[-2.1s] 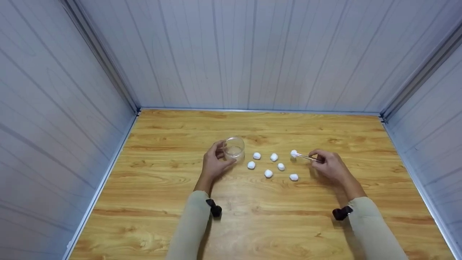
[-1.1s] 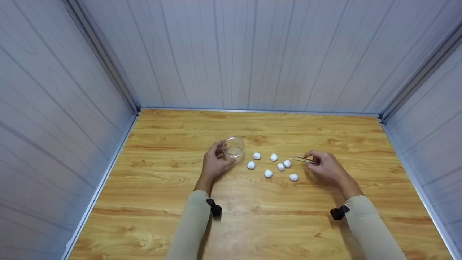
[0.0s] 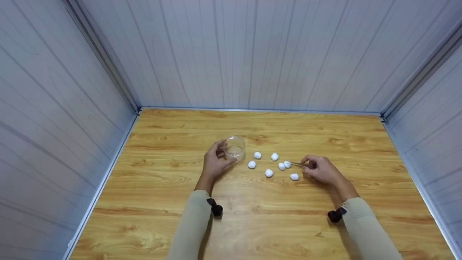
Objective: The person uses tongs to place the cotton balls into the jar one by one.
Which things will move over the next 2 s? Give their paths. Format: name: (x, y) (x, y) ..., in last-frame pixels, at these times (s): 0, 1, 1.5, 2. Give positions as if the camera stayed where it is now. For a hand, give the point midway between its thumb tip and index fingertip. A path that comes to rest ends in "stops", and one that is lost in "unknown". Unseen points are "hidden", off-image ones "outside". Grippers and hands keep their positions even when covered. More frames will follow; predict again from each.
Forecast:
metal tweezers: (302, 165) (303, 162) (304, 155) (300, 151)
white cotton ball: (287, 165) (289, 160) (290, 152) (286, 148)
right hand: (300, 165) (302, 162) (304, 154) (299, 151)

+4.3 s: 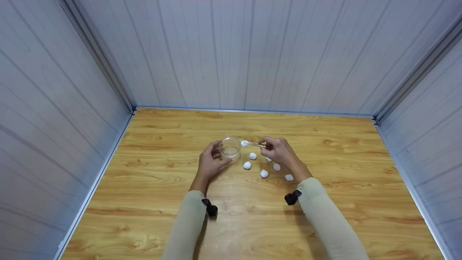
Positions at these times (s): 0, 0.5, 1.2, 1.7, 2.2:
metal tweezers: (259, 145) (252, 146) stops
white cotton ball: (244, 144) (237, 144) (236, 154) stops
right hand: (258, 145) (251, 145) stops

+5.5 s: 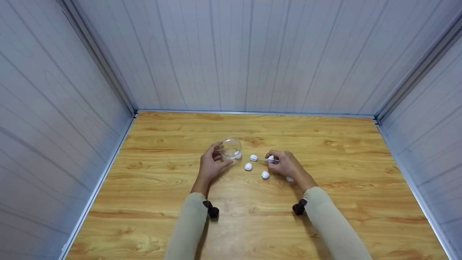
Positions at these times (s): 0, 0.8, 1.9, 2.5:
metal tweezers: (267, 160) (268, 159) (269, 147) (270, 145)
white cotton ball: (253, 157) (255, 157) (256, 145) (256, 142)
right hand: (265, 159) (267, 158) (269, 148) (270, 145)

